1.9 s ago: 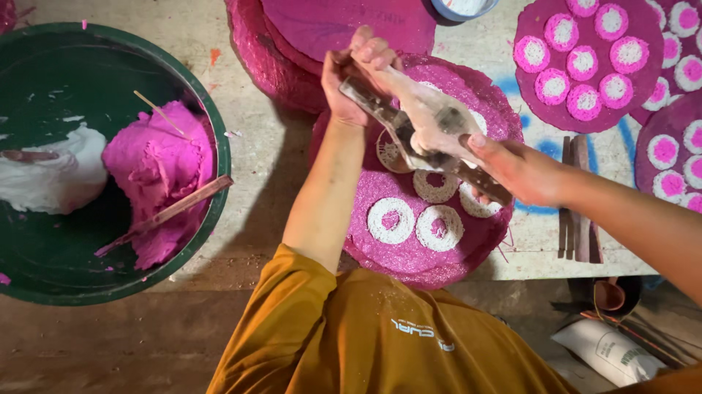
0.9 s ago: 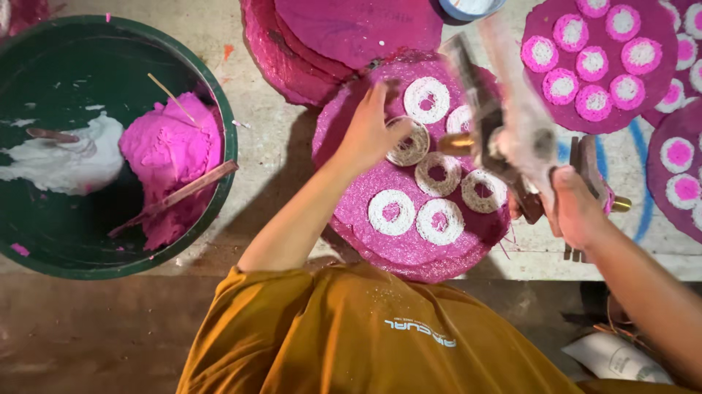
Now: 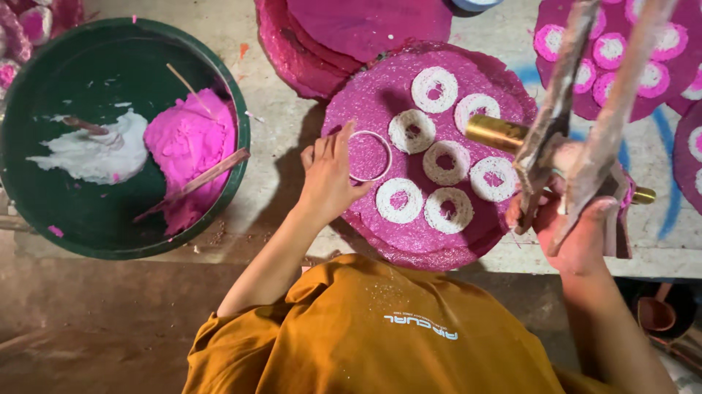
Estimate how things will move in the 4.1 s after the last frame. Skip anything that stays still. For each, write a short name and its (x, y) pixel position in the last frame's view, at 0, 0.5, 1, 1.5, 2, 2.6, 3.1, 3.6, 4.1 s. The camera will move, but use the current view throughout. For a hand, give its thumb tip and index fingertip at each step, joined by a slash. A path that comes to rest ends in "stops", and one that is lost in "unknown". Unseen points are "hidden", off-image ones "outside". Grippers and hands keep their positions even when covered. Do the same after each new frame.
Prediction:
wooden press with brass nozzle and white dough: (565, 159) (408, 133) (385, 124) (370, 118) (389, 104) (397, 95) (519, 136) (560, 168) (531, 164)
left hand: (373, 186)/(348, 119) (302, 57)/(329, 66) (293, 74)/(306, 87) (280, 61)/(296, 78) (308, 46)/(317, 67) (332, 122)/(333, 104) (364, 187)/(343, 119) (370, 184)/(344, 117) (407, 165)/(410, 79)
right hand: (618, 210)/(529, 180) (453, 131)/(447, 170) (418, 128)/(446, 163) (400, 132)/(406, 138) (417, 113)/(430, 126) (432, 108)/(426, 125) (537, 182)/(486, 171) (572, 213)/(521, 193) (533, 231)/(510, 209)

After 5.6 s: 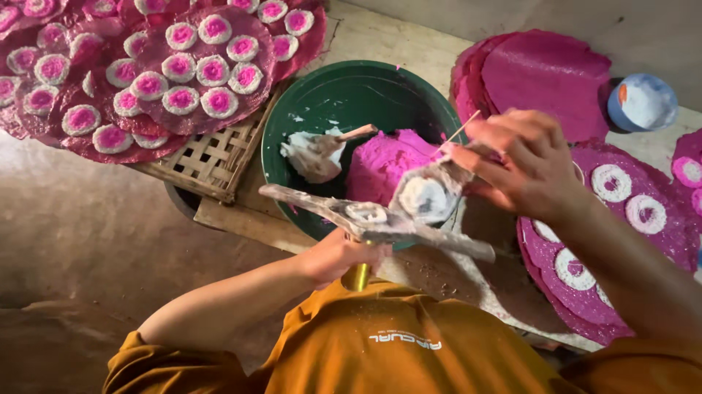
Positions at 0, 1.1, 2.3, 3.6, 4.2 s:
wooden press with brass nozzle and white dough: (378, 219) (320, 196) (332, 158) (287, 140) (265, 125)
left hand: (381, 256)/(389, 244) (325, 227)/(333, 209) (327, 163)/(312, 114) (306, 152)/(288, 122) (287, 139)/(269, 106)
right hand: (464, 161)/(457, 160) (427, 172)/(397, 172) (393, 169)/(385, 170) (372, 183)/(361, 185) (375, 186)/(361, 161)

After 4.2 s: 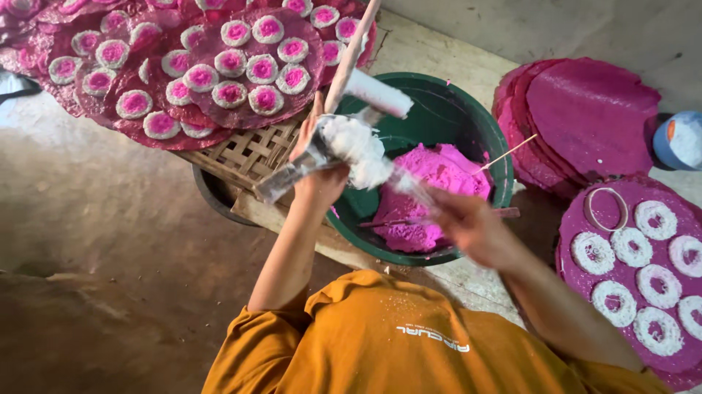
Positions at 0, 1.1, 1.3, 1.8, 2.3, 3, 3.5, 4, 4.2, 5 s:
wooden press with brass nozzle and white dough: (340, 137) (339, 172) (361, 167) (333, 149) (339, 144) (345, 183) (625, 333) outside outside (695, 307)
left hand: (357, 153)/(348, 120) (337, 161)/(352, 141) (358, 164)/(368, 139) (341, 140)/(321, 105) (349, 149)/(335, 121) (359, 223)/(363, 199) (540, 344)/(552, 307) outside/(695, 357) (586, 303)/(602, 274) (639, 214)/(680, 198)
right hand: (431, 211)/(419, 184) (483, 197)/(459, 173) (412, 189)/(409, 178) (410, 178)/(401, 146) (402, 188)/(394, 166) (427, 180)/(429, 125) (686, 386)/outside outside outside/(665, 378) outside/(646, 326)

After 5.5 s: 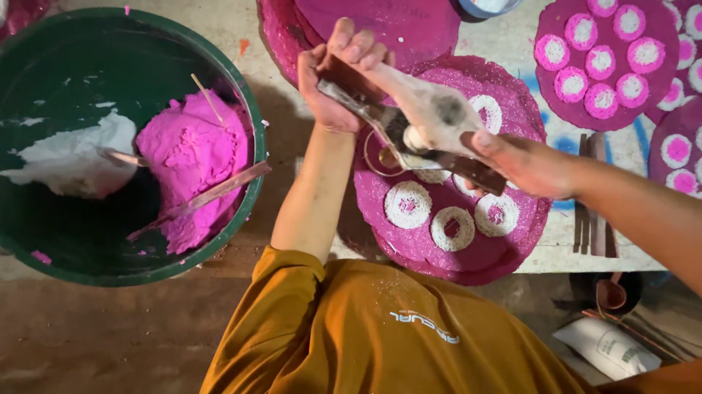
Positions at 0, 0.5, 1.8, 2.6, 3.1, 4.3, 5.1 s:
wooden press with brass nozzle and white dough: (426, 126) (432, 125) (524, 75) (388, 19) (388, 19) (185, 225) (69, 216)
wooden press with brass nozzle and pink dough: (595, 195) (595, 195) (595, 195) (606, 177) (565, 171) (150, 234) (52, 221)
left hand: (320, 51)/(336, 50) (340, 54)/(354, 60) (360, 185)/(319, 118) (343, 207)/(326, 172) (437, 225)/(453, 185) (66, 334)/(97, 315) (46, 255)/(33, 232)
right hand: (481, 138)/(465, 168) (471, 142)/(471, 171) (524, 110)/(495, 120) (590, 172)/(652, 156) (586, 236)/(575, 234) (203, 131)/(184, 138) outside

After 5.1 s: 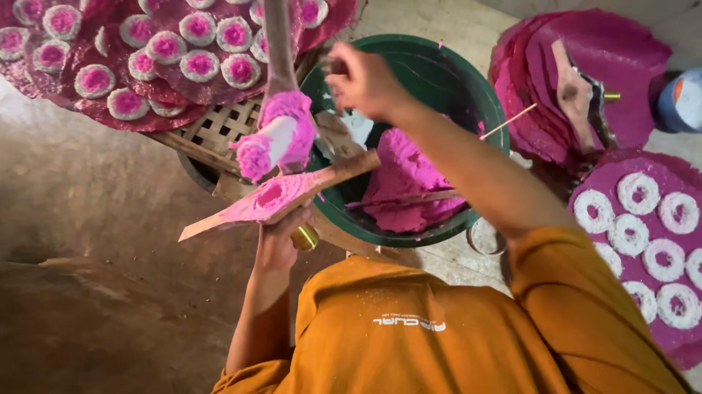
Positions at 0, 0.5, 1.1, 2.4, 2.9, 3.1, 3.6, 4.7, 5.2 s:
wooden press with brass nozzle and white dough: (274, 186) (269, 193) (333, 209) (339, 131) (348, 125) (339, 121) (293, 120) (299, 130) (297, 118)
wooden press with brass nozzle and pink dough: (274, 186) (269, 191) (352, 218) (376, 153) (378, 143) (362, 136) (307, 129) (297, 141) (294, 138)
left hand: (304, 215)/(301, 193) (297, 217)/(297, 200) (356, 250)/(358, 216) (373, 145)/(346, 106) (368, 138)/(323, 93) (362, 138)/(344, 107) (328, 126)/(310, 109) (322, 135)/(296, 110) (316, 122)/(283, 90)
right hand: (334, 84)/(337, 69) (443, 188)/(426, 174) (541, 156)/(500, 131) (495, 196)/(477, 169) (444, 196)/(429, 169) (440, 197)/(426, 170) (464, 172)/(445, 152) (418, 199)/(415, 196) (429, 177)/(415, 168)

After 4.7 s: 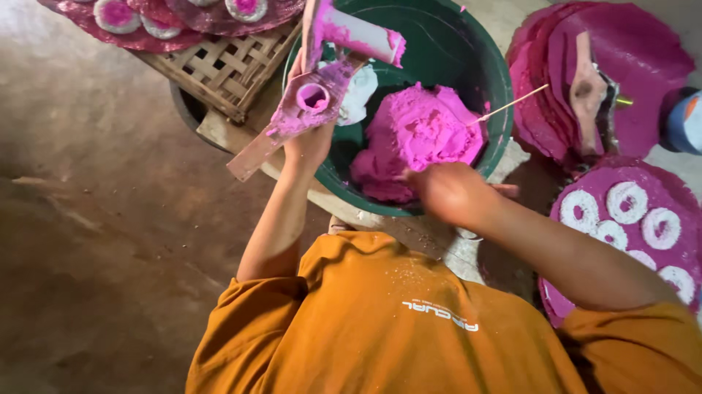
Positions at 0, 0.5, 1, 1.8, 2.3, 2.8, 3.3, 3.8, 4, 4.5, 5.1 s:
wooden press with brass nozzle and white dough: (314, 96) (313, 85) (399, 145) (413, 164) (403, 147) (402, 141) (404, 156) (404, 150) (354, 108) (361, 89) (337, 76)
wooden press with brass nozzle and pink dough: (314, 96) (313, 85) (399, 145) (413, 164) (403, 147) (402, 141) (404, 156) (404, 150) (354, 108) (361, 89) (337, 76)
left hand: (338, 100)/(317, 68) (336, 84)/(309, 43) (429, 165)/(420, 110) (432, 187)/(434, 139) (409, 171)/(411, 120) (413, 148)/(405, 102) (415, 171)/(419, 120) (417, 163)/(424, 107) (386, 123)/(373, 78) (394, 104)/(369, 54) (371, 115)/(372, 82)
right hand: (420, 187)/(417, 184) (436, 166)/(423, 155) (540, 188)/(518, 159) (567, 185)/(534, 167) (571, 193)/(546, 168) (602, 175)/(574, 152) (508, 190)/(498, 165) (502, 174)/(488, 150) (548, 165)/(519, 129) (455, 176)/(440, 155) (469, 206)/(463, 164)

